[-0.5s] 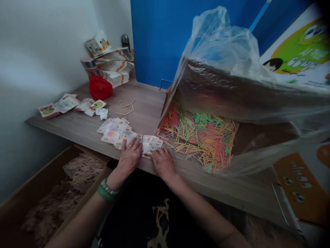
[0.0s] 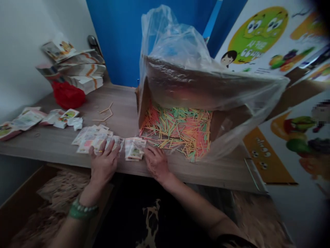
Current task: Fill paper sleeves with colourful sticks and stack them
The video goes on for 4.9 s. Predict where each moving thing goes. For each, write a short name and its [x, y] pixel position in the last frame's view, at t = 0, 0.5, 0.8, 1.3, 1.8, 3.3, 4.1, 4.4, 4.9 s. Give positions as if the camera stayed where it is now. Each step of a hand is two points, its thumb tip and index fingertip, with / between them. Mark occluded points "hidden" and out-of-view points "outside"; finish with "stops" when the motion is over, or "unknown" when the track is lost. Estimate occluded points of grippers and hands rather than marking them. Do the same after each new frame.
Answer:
printed sleeve: hidden [157, 158] [159, 159] [159, 158] [159, 158] [150, 173] [147, 175] [146, 176] [148, 181]
bunch of colourful sticks: hidden hidden hidden hidden hidden [162, 150] [163, 157] [165, 159] [152, 167]
left hand: [118, 152]/[122, 148] [156, 159]/[158, 161] [156, 160]/[160, 162] [156, 158]/[162, 158] [154, 159]/[162, 157] [155, 164]/[153, 162] [149, 171]/[149, 174] [147, 172]/[146, 174] [149, 173]/[146, 179]
right hand: [146, 153]/[142, 150] [165, 147]/[159, 139] [164, 145]/[161, 143] [174, 135]/[170, 133] [173, 130]/[169, 127] [162, 153]/[158, 151] [163, 157]/[161, 159] [162, 158]/[161, 158] [149, 165]/[150, 164]

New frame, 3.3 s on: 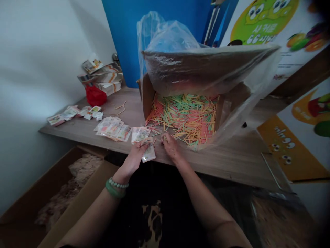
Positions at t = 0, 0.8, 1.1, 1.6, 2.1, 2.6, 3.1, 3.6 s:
printed sleeve: [148, 152] [146, 155] [146, 156] [146, 159] [144, 157] [154, 154] [155, 152] [154, 155]
bunch of colourful sticks: [163, 137] [164, 142] [163, 140] [147, 141] [148, 144] [157, 140] [156, 140] hidden
left hand: [153, 144]/[153, 144] [148, 151]/[149, 155] [146, 151]/[146, 154] [148, 152]/[145, 158] [149, 150]/[149, 155] [161, 149]/[162, 145] [159, 141]/[160, 140] [156, 145]/[158, 137]
right hand: [163, 140]/[159, 138] [163, 143]/[161, 144] [160, 140]/[159, 140] [144, 138]/[146, 139] [145, 144]/[146, 145] [155, 137]/[154, 137] [153, 143]/[150, 138] [155, 141]/[150, 139]

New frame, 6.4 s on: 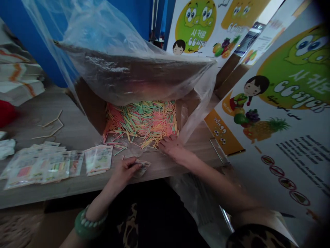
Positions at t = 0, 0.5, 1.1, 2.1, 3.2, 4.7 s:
printed sleeve: [141, 167] [154, 168] [133, 156] [125, 160] [129, 161] [123, 161]
bunch of colourful sticks: hidden hidden [139, 142] [141, 142] [127, 142] hidden
left hand: [142, 164]/[143, 168] [155, 162]/[157, 165] [133, 150]/[135, 149] [128, 152]/[127, 158] [131, 154]/[126, 160] [124, 158]/[119, 163]
right hand: [164, 148]/[159, 147] [161, 140]/[158, 137] [134, 145]/[134, 145] [140, 136]/[141, 136] [126, 134]/[126, 136] [130, 144]/[129, 143]

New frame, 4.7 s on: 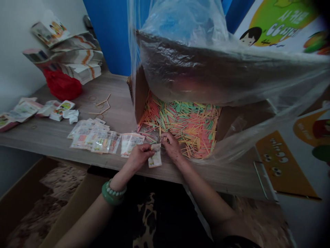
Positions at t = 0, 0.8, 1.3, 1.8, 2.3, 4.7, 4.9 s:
printed sleeve: [155, 156] [158, 158] [161, 150] [161, 151] [163, 154] hidden hidden
printed sleeve: hidden hidden hidden hidden hidden [132, 146] [143, 154]
left hand: [157, 153]/[151, 156] [161, 153]/[156, 155] [163, 143]/[165, 144] [163, 145]/[164, 145] [164, 147]/[164, 147] unknown
right hand: [162, 140]/[161, 138] [163, 137]/[161, 138] [163, 133]/[155, 133] [165, 133]/[154, 139] [167, 134]/[156, 137] [143, 158]/[138, 156] [188, 150]/[183, 146]

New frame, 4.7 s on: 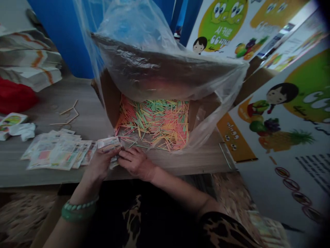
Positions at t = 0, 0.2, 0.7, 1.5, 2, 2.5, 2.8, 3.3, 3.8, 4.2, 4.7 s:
printed sleeve: [111, 152] [124, 157] [134, 160] [132, 160] hidden hidden hidden [130, 150] [132, 154] stops
bunch of colourful sticks: hidden hidden hidden hidden [146, 140] [145, 138] [146, 134] [142, 140] [144, 134] [136, 141] [135, 143]
right hand: [124, 161]/[120, 161] [168, 144]/[163, 142] [182, 141]/[180, 141] [173, 132]/[170, 131] [142, 140]/[140, 139] [143, 136]/[141, 133] [144, 136]/[143, 134] [143, 139]/[140, 141] [146, 127]/[146, 129] [138, 132]/[138, 135] [138, 137]/[139, 140]

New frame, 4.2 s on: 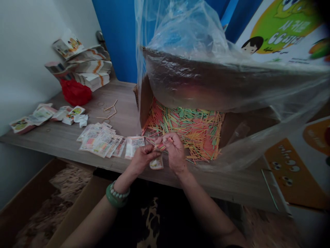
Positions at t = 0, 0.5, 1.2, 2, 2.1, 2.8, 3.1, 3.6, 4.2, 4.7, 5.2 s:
printed sleeve: [157, 159] [157, 159] [165, 138] [162, 140] [133, 137] [115, 147] stops
printed sleeve: hidden hidden hidden hidden hidden hidden hidden hidden [148, 151] [164, 157] hidden
stack of empty printed sleeves: [135, 147] [135, 147] [135, 147] [135, 147] [135, 147] [135, 147] [135, 148] [140, 152] [138, 148] stops
left hand: [162, 154]/[153, 157] [164, 151]/[164, 156] [168, 133]/[171, 135] [159, 131]/[159, 135] [132, 131]/[133, 134] [129, 151]/[131, 150] [128, 154]/[130, 150] [121, 150]/[128, 143] [153, 154]/[149, 151] [168, 158]/[165, 156] [186, 177]/[190, 179]
right hand: [165, 138]/[164, 141] [163, 142]/[163, 145] [171, 136]/[168, 134] [168, 142]/[167, 143] [158, 150]/[154, 150] [141, 149]/[145, 145] [141, 150]/[145, 145] [152, 153]/[152, 153] [149, 154]/[154, 156] [197, 157]/[195, 150] [198, 151]/[195, 148]

